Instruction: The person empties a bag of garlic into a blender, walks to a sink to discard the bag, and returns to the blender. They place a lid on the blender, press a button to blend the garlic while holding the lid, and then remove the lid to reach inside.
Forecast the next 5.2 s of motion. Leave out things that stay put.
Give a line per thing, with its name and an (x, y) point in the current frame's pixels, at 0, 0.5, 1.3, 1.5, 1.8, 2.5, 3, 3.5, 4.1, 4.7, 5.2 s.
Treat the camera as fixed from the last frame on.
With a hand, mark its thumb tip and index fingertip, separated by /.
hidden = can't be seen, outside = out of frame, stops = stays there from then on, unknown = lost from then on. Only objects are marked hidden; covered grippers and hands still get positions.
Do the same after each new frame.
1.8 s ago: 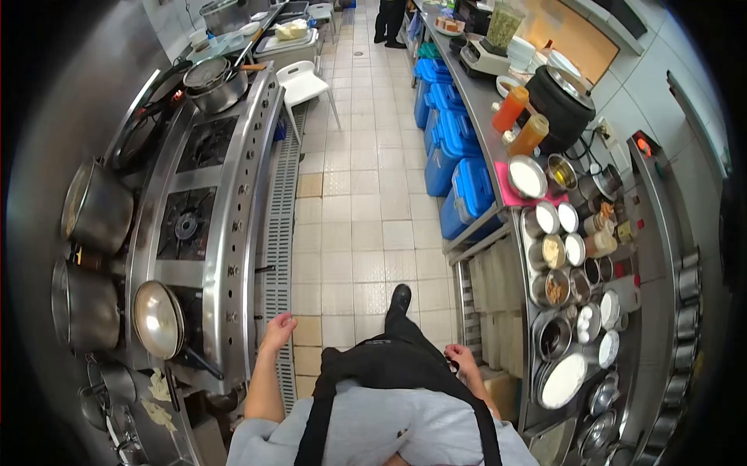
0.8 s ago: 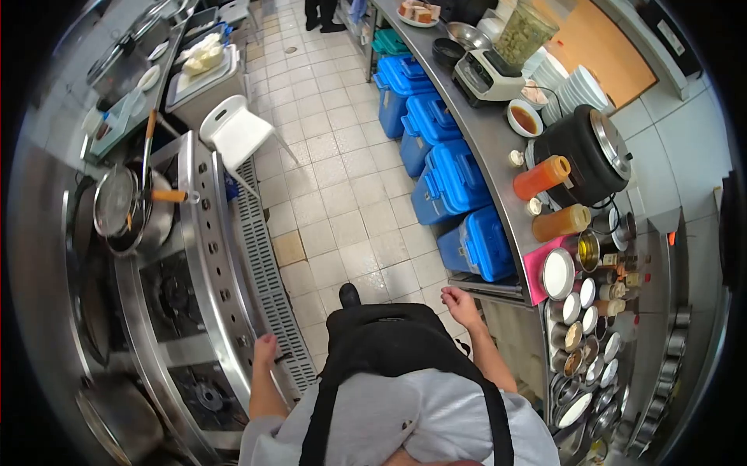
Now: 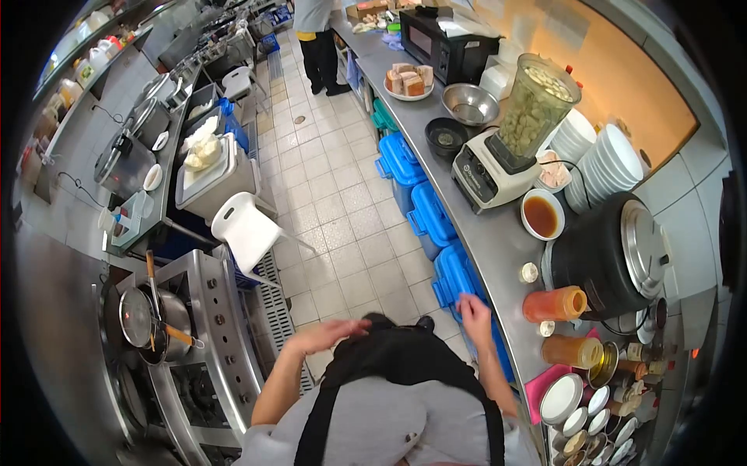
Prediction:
black round blender lid: (446, 136) (446, 136) (441, 126) (428, 108) (441, 110) (445, 46) (555, 50) (551, 67) (556, 75) (551, 71) (552, 67)
left hand: (356, 325)/(369, 325) (394, 140)/(392, 147) (423, 126)/(428, 125) (407, 109)/(413, 105) (414, 103)/(418, 79) (405, 32)/(440, 34) (554, 50)/(586, 39) (555, 75)/(583, 71) (563, 82)/(579, 66) (558, 84)/(585, 72) (566, 69)/(582, 69)
right hand: (463, 303)/(460, 298) (452, 237)/(451, 235) (441, 178)/(453, 172) (438, 138)/(455, 137) (453, 107)/(457, 112) (455, 91)/(460, 97) (455, 155)/(467, 147) (458, 172)/(465, 166) (456, 170)/(459, 166) (457, 171)/(461, 168) (463, 179)/(466, 177)

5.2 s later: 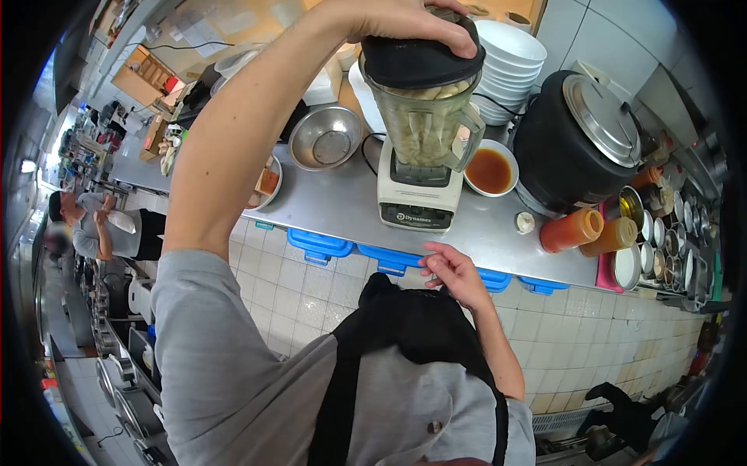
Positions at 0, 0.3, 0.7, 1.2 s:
left hand: (471, 50)/(457, 14) (470, 63)/(466, 17) (468, 69)/(469, 16) (492, 36)/(453, 12)

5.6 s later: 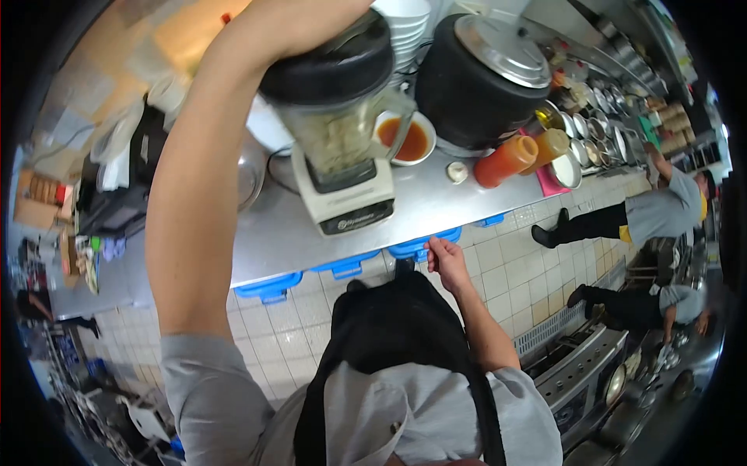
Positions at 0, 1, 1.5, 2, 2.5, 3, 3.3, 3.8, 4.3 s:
black round blender lid: (328, 58) (326, 56) (331, 58) (331, 58) (348, 42) (342, 63) (343, 55) outside (371, 12)
clear blender jar with garlic: (335, 134) (335, 134) (335, 134) (326, 123) (315, 109) (325, 120) (323, 118) (322, 97) (329, 93)
right hand: (433, 237)/(426, 248) (431, 201)/(429, 207) unknown

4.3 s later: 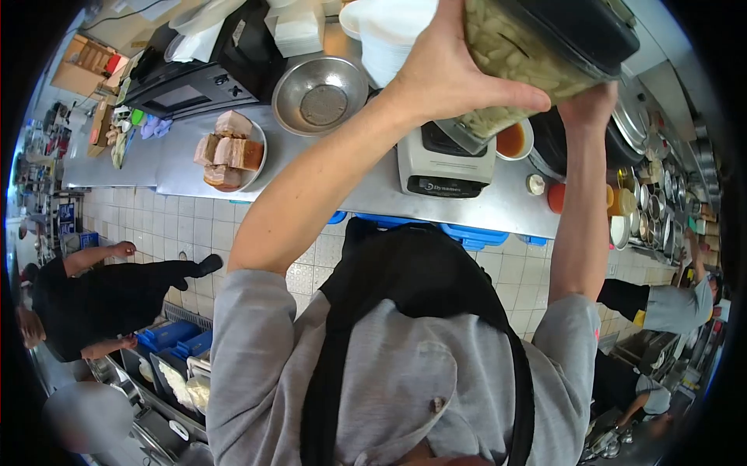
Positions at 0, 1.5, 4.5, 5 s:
black round blender lid: (578, 29) (499, 45) (527, 33) (534, 34)
clear blender jar with garlic: (514, 70) (496, 93) (494, 91) (486, 86)
left hand: (552, 100)/outside (531, 122)/(484, 56) outside (471, 90)/(479, 48)
right hand: (602, 54)/(580, 31) (525, 22)/(503, 15) (568, 119)/(578, 89) (543, 114)/(550, 83)

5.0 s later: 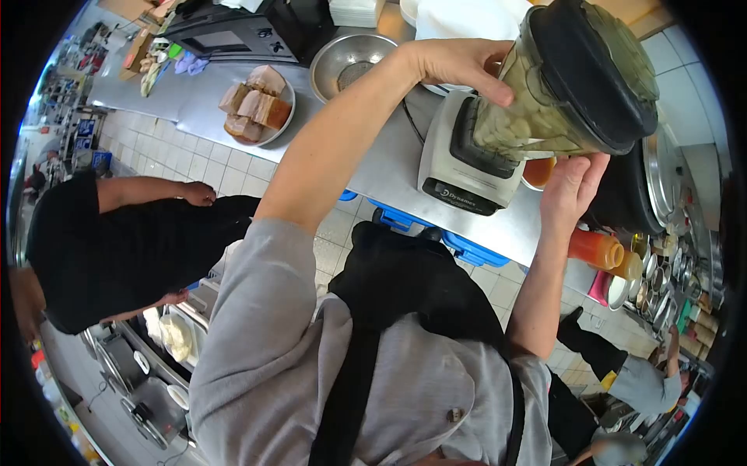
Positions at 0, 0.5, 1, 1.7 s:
black round blender lid: (595, 73) (644, 93) (619, 88) (586, 85)
clear blender jar with garlic: (531, 111) (543, 104) (595, 89) (555, 113)
left hand: (514, 110)/(534, 70) (538, 130)/(560, 83) (637, 201)/outside (593, 143)/(557, 38)
right hand: (581, 157)/(597, 128) (628, 165)/(623, 123) (689, 122)/(657, 69) (626, 81)/(592, 45)

